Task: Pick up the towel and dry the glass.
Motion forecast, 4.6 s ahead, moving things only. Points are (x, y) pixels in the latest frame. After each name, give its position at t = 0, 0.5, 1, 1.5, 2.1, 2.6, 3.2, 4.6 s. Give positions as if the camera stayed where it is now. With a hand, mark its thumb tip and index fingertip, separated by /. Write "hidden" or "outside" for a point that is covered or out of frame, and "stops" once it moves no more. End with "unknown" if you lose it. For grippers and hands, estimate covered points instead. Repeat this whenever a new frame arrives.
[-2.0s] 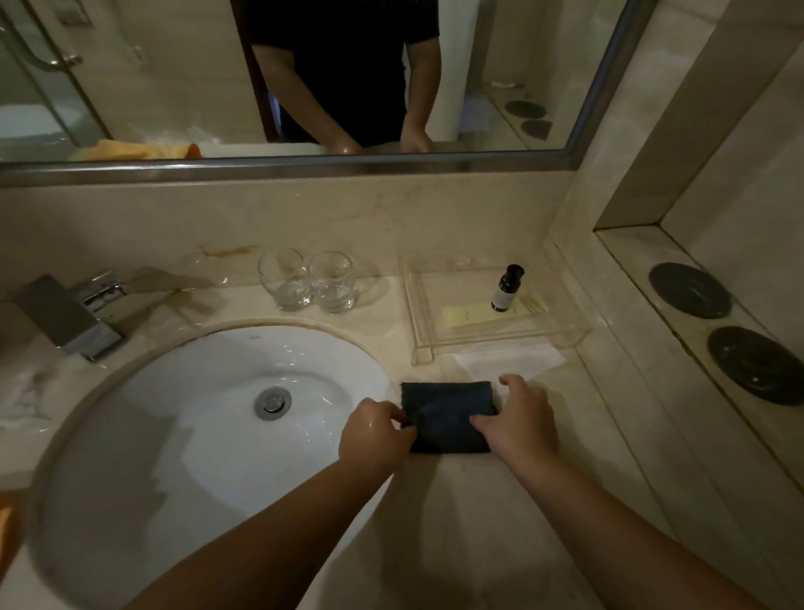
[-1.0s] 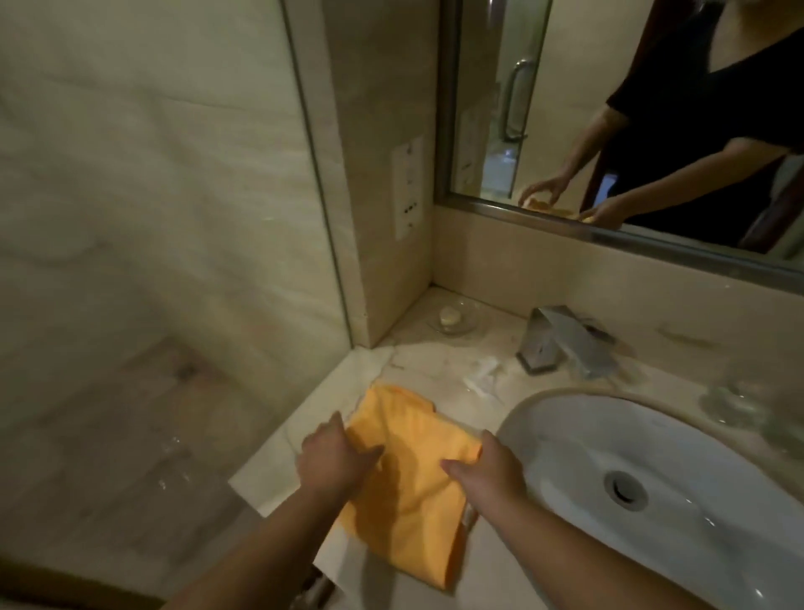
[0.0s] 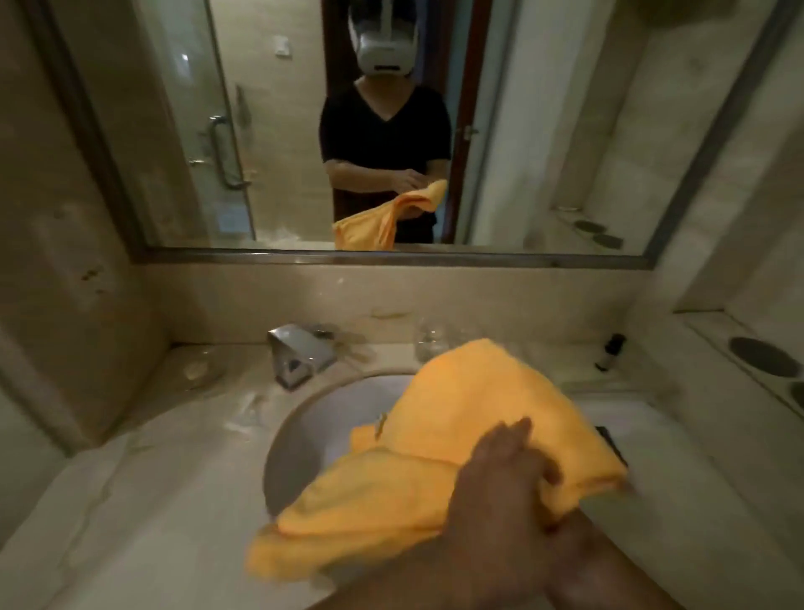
orange towel: (360, 501) (504, 534) (707, 581) (664, 521) (652, 548) (638, 568) (717, 608) (675, 572)
clear drinking glass: (432, 340) (432, 340) (432, 340) (432, 340) (425, 336) (562, 459) (702, 522) (712, 483)

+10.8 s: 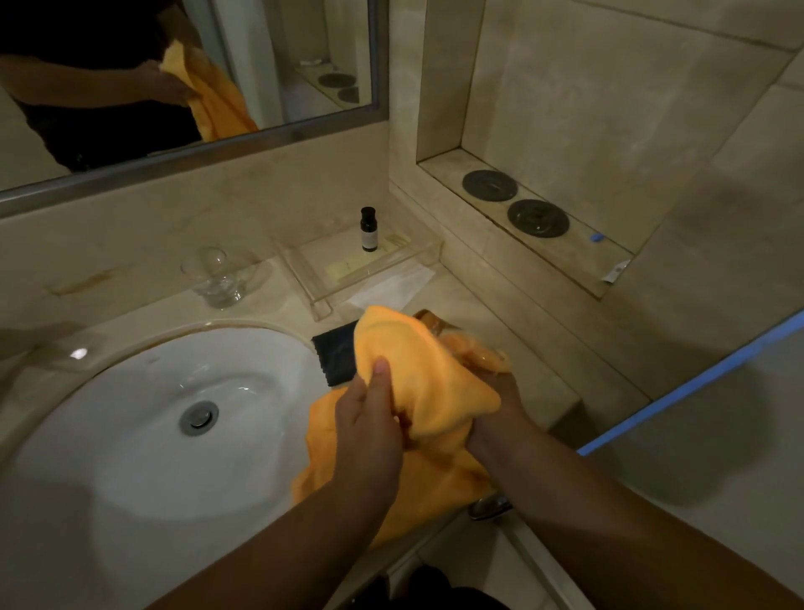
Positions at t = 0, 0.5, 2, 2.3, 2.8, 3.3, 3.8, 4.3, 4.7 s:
orange towel: (415, 421) (417, 427) (416, 437) (410, 432) (404, 441) (412, 438) (411, 435) (430, 422) (412, 430)
clear drinking glass: (459, 350) (446, 372) (450, 385) (456, 391) (439, 413) (440, 378) (450, 377) (408, 334) (412, 346)
left hand: (373, 357)/(394, 350) (396, 308)/(410, 327) (398, 327)/(410, 332) (400, 316)/(406, 324) (402, 328)/(420, 351) (412, 323)/(421, 345) (421, 307)/(444, 334) (374, 283)/(430, 296) (400, 301)/(434, 309)
right hand: (445, 361)/(431, 361) (429, 341)/(445, 335) (436, 346)/(443, 346) (417, 346)/(427, 368) (429, 392)/(434, 375) (446, 357)/(449, 338) (456, 339)/(457, 317) (426, 329)/(439, 304) (405, 349)/(424, 332)

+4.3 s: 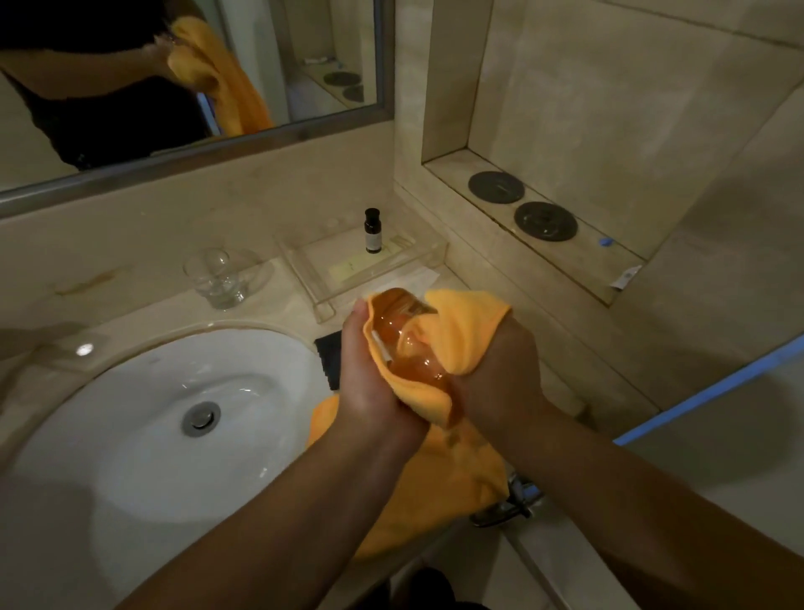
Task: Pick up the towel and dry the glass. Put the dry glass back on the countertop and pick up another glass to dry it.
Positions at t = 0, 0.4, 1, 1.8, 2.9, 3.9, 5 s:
orange towel: (433, 434) (417, 443) (410, 444) (407, 454) (448, 432) (423, 454) (423, 454)
clear drinking glass: (412, 342) (418, 353) (411, 336) (405, 330) (383, 386) (496, 262) (564, 195)
left hand: (377, 290)/(435, 303) (404, 309)/(438, 318) (384, 290)/(433, 310) (394, 306)/(431, 321) (397, 448)/(412, 351) (515, 292)/(491, 242) (548, 232)/(514, 163)
right hand: (430, 337)/(443, 311) (409, 357)/(428, 339) (418, 340)/(420, 340) (390, 364)/(375, 371) (472, 319)/(485, 290) (497, 275)/(519, 251) (535, 214)/(554, 189)

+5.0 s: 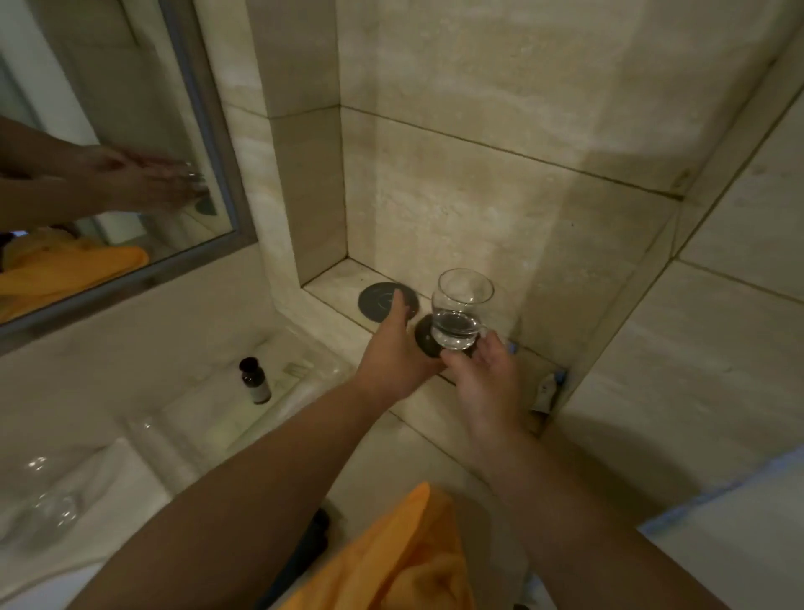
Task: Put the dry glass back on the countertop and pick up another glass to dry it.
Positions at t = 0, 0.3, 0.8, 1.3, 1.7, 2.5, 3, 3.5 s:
orange towel: (396, 563) (396, 563) (396, 563) (396, 563) (396, 563) (396, 563) outside outside
clear drinking glass: (40, 503) (40, 503) (40, 503) (30, 528) outside outside outside outside
left hand: (456, 363)/(401, 288) (255, 484)/(234, 443) (13, 571)/outside (45, 536)/(0, 531) outside outside outside outside
right hand: (438, 353)/(450, 321) (281, 419)/(309, 367) (6, 562)/(3, 528) (50, 564)/(4, 546) outside outside outside (424, 498)/(399, 507)

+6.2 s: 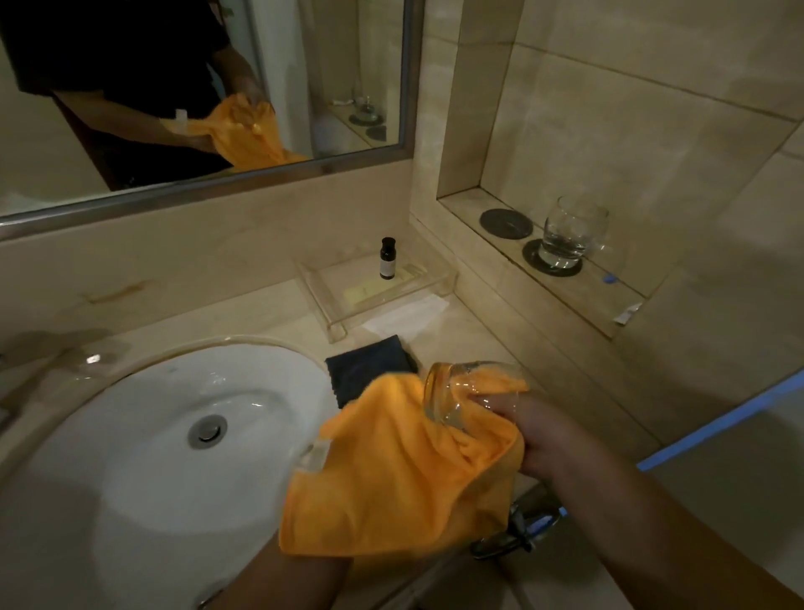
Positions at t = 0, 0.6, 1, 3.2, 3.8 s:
orange towel: (402, 472) (410, 460) (416, 452) (424, 451) (417, 459)

